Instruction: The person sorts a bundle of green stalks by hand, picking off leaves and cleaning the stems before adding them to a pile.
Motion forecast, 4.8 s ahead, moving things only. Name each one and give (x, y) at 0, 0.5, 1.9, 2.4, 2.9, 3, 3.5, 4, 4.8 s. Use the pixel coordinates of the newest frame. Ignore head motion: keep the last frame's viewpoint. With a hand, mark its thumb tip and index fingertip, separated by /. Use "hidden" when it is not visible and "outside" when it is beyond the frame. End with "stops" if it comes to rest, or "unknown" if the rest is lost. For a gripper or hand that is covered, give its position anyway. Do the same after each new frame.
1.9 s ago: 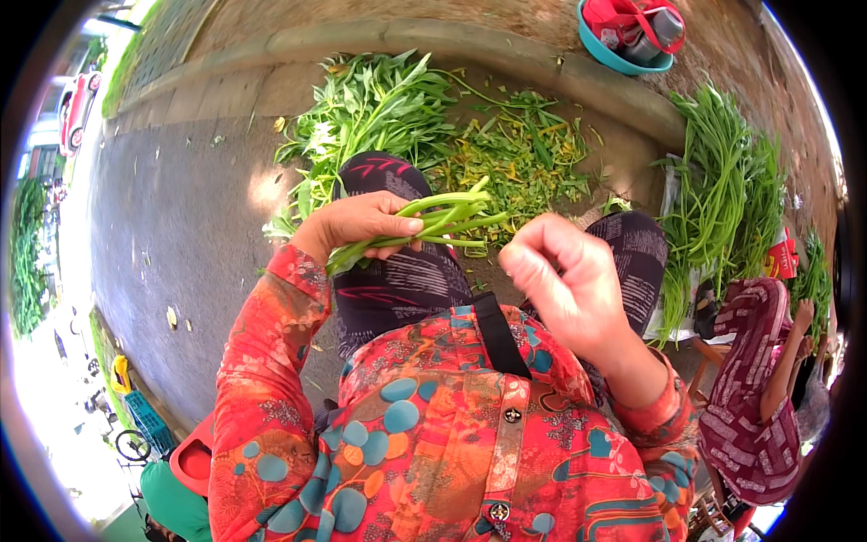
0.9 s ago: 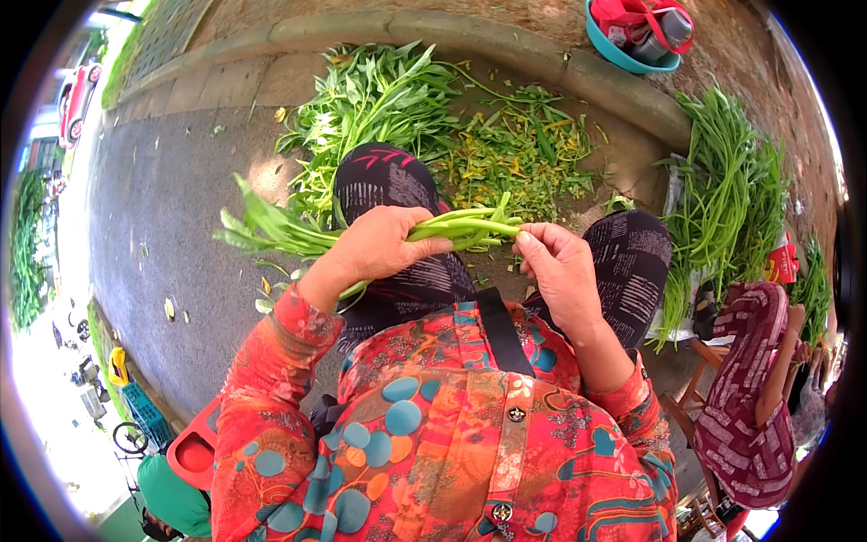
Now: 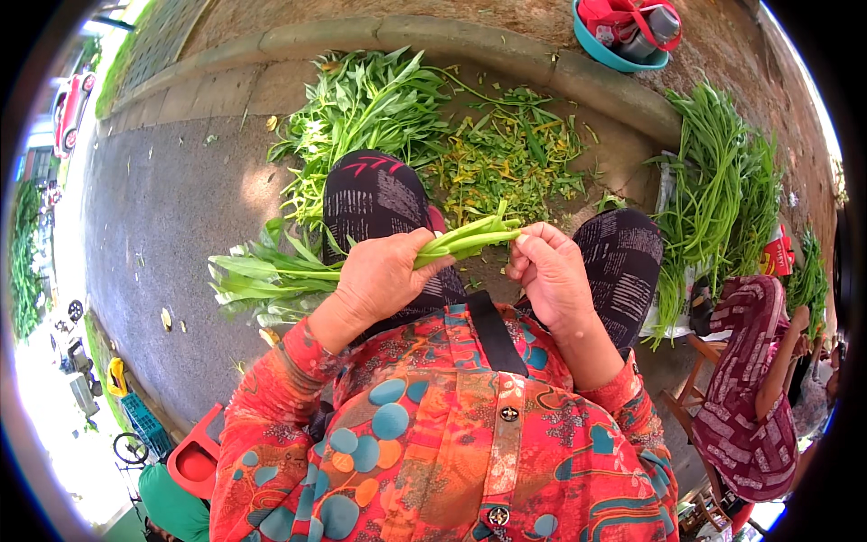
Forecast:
bunch of green leafy stalks: (368, 267) (367, 265) (371, 254) (365, 260) (364, 261) (364, 262) (364, 262) (358, 249) (358, 230)
left hand: (450, 260)/(433, 249) (445, 268)/(433, 256) (442, 261)/(436, 264) (445, 266)/(435, 268) (446, 267)/(436, 268) (444, 268)/(434, 267) (443, 268)/(437, 260) (430, 249)/(424, 242) (436, 228)/(424, 213)
right hand: (522, 235)/(521, 237) (515, 244)/(514, 246) (513, 236)/(515, 223) (512, 245)/(515, 239) (513, 247)/(515, 242) (513, 248)/(515, 244) (513, 239)/(509, 246) (562, 203)/(557, 207) (522, 219)/(523, 206)

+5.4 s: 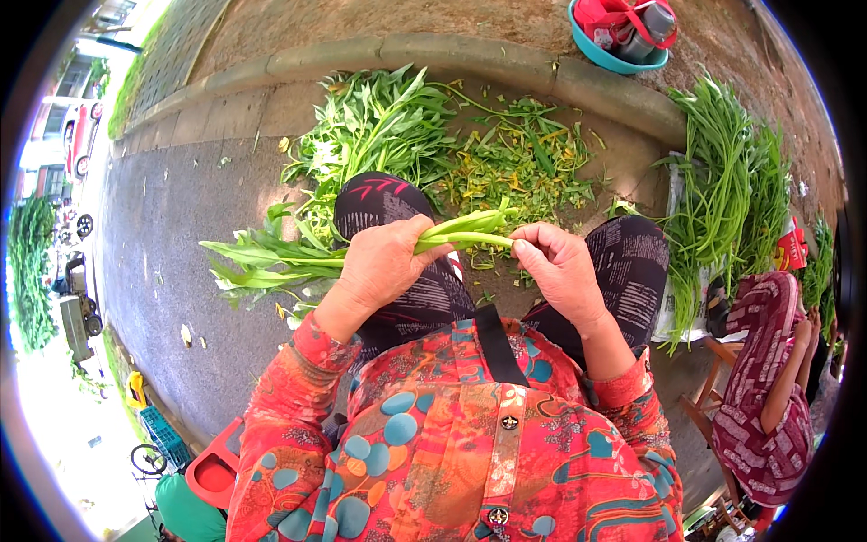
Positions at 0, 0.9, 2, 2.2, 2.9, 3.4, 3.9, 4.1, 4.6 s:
bunch of green leafy stalks: (366, 255) (371, 255) (372, 226) (372, 226) (370, 249) (369, 244) (374, 245) stops
left hand: (445, 248)/(429, 235) (449, 248)/(434, 235) (426, 213)/(425, 230) (428, 214)/(427, 227) (436, 249)/(423, 227) (418, 245)/(419, 218) (421, 246)/(421, 220) (425, 243)/(420, 218) (446, 261)/(437, 232)
right hand: (516, 248)/(512, 244) (522, 242)/(514, 245) (588, 189)/(585, 183) (592, 184)/(590, 168) (523, 238)/(504, 249) (515, 249)/(505, 259) (510, 252)/(516, 263) (511, 243)/(517, 256) (514, 235)/(518, 241)

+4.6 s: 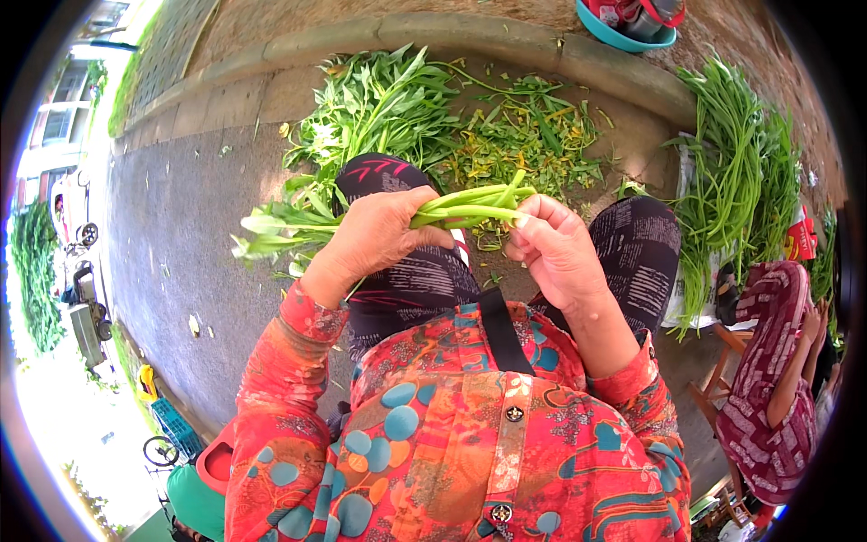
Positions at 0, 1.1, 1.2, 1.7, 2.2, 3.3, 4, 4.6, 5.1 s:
bunch of green leafy stalks: (377, 225) (366, 240) (370, 236) (364, 226) (367, 237) (360, 244) (357, 244) (353, 215) (358, 224)
left hand: (449, 244)/(439, 214) (440, 228)/(417, 212) (442, 227)/(414, 212) (421, 223)/(416, 223) (428, 224)/(427, 236) (441, 241)/(441, 242) (439, 242)/(422, 220) (399, 221)/(404, 214) (414, 233)/(417, 219)
right hand: (519, 217)/(523, 222) (573, 175)/(571, 184) (599, 167)/(597, 175) (624, 162)/(622, 151) (570, 175)/(565, 161) (501, 195)/(501, 188) (502, 204)/(500, 206) (580, 184)/(570, 195) (567, 192)/(555, 173)

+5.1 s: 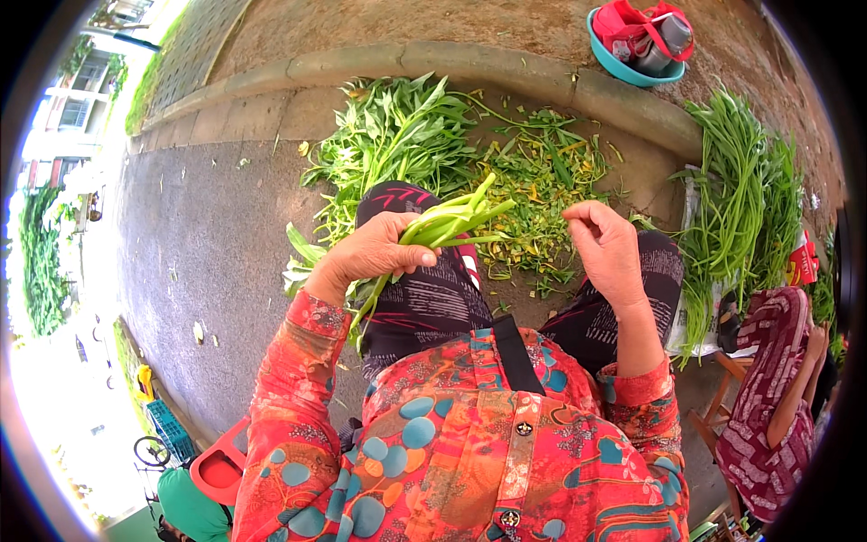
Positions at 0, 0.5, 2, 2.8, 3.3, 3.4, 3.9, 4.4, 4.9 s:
bunch of green leafy stalks: (386, 248) (309, 224) (264, 230) (275, 306) (296, 316) (300, 312) (274, 285) stops
left hand: (436, 260)/(439, 246) (359, 210)/(359, 201) (327, 193)/(318, 189) (381, 285)/(381, 283) (396, 311)/(397, 310) (399, 310)/(399, 309) (420, 289)/(412, 296) (426, 240)/(422, 238) (404, 232)/(357, 205)
right hand: (579, 226)/(569, 207) (559, 236)/(549, 229) (567, 222)/(559, 219) (560, 209)/(556, 212) (553, 210)/(548, 217) (553, 211)/(548, 217) (560, 197)/(553, 200) (563, 180)/(552, 200) (564, 190)/(554, 204)

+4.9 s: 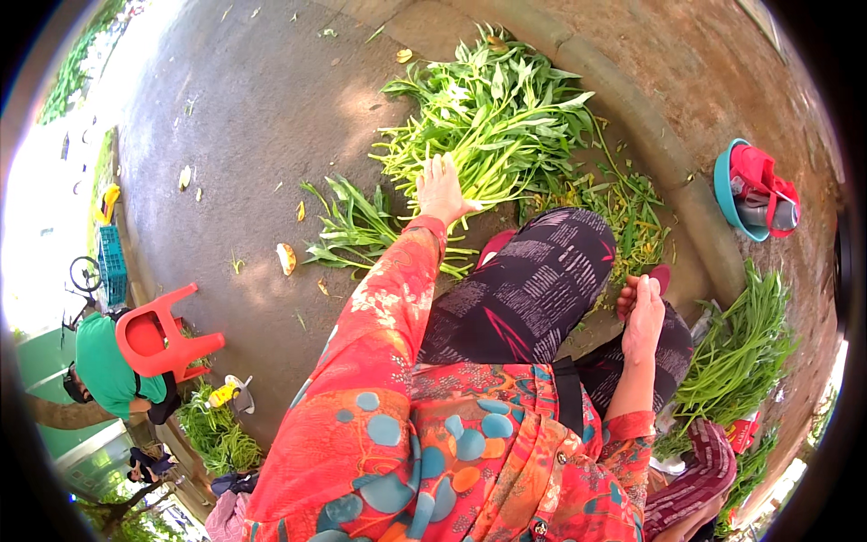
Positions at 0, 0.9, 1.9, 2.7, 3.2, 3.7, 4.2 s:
bunch of green leafy stalks: hidden hidden hidden (476, 137) (480, 105) (570, 91) (615, 264)
left hand: (475, 206)/(444, 152) (465, 187)/(455, 159) (454, 166)/(443, 156) (463, 177)/(450, 172) (464, 144)/(461, 147) (507, 129)/(507, 106) (598, 249)/(609, 241)
right hand: (644, 278)/(629, 281) (635, 278)/(621, 283) (633, 281)/(620, 284) (628, 281)/(616, 286) (626, 281)/(614, 284) (641, 291)/(629, 291) (613, 288)/(660, 249)

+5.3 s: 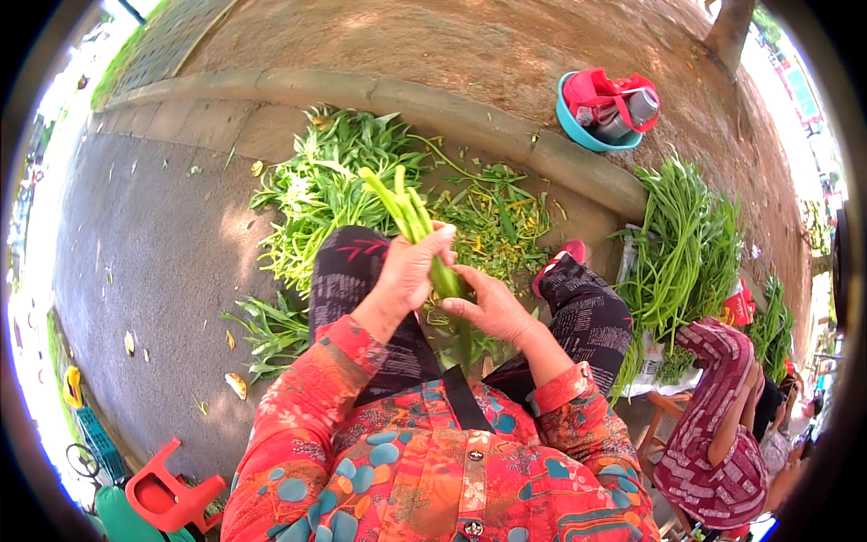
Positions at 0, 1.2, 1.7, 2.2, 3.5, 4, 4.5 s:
bunch of green leafy stalks: (442, 275) (423, 252) (421, 247) (449, 256) (497, 287) (487, 264) (476, 251)
single long green stalk: (467, 175) (467, 175) (458, 174) (481, 129) (516, 259) (609, 230) (495, 253)
left hand: (447, 228)/(443, 227) (439, 249)/(433, 249) (440, 246)/(434, 247) (454, 217)/(456, 214) (531, 303)/(532, 296) (512, 252)/(519, 227) (490, 217)/(492, 203)
right hand: (448, 300)/(457, 263) (516, 206)/(524, 207) (511, 198)/(515, 200) (506, 130)/(497, 133) (523, 237)/(501, 244) (604, 234)/(579, 239) (509, 287)/(515, 290)

